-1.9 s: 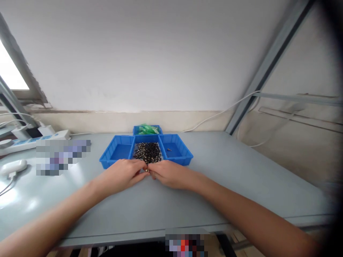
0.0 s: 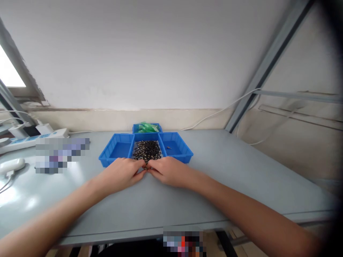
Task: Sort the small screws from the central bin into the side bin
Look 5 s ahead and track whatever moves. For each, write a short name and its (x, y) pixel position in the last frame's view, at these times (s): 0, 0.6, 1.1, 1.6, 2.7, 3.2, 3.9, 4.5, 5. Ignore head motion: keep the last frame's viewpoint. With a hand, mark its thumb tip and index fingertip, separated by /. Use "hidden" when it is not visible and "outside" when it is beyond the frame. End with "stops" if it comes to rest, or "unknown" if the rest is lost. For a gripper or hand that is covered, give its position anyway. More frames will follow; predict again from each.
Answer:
small black and brass screw: (147, 168) (146, 168) (147, 163) (169, 143) (178, 151) stops
left hand: (145, 171)/(141, 174) (144, 172)/(139, 176) (144, 173)/(142, 172) (143, 175)/(141, 173) (136, 171)/(135, 170) (128, 169)/(131, 172) (146, 178)/(142, 180) (146, 175)/(143, 177) (144, 172)/(142, 175)
right hand: (151, 171)/(154, 174) (153, 169)/(155, 171) (152, 166)/(155, 170) (172, 145)/(173, 148) (152, 170)/(146, 168) (151, 173)/(146, 168) (149, 176)/(152, 178) (147, 173)/(150, 180) (150, 170)/(152, 176)

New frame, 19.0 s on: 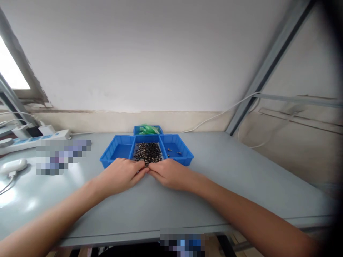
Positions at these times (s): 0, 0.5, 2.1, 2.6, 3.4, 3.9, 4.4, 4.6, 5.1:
small black and brass screw: (148, 167) (147, 167) (146, 169) (160, 145) (169, 155) stops
right hand: (150, 171)/(153, 176) (150, 172)/(151, 176) (149, 172)/(155, 177) (160, 149)/(158, 153) (168, 144)/(166, 144) (152, 173)/(147, 174) (151, 172)/(146, 174) (150, 173)/(149, 177) (147, 175)/(149, 178)

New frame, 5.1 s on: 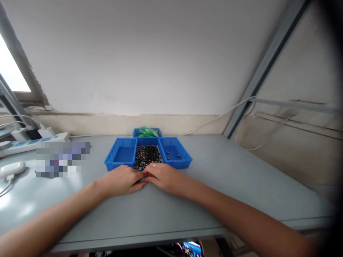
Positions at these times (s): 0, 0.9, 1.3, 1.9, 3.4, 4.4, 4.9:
left hand: (145, 182)/(140, 183) (144, 176)/(138, 180) (141, 177)/(139, 179) (141, 176)/(137, 180) (143, 178)/(137, 182) stops

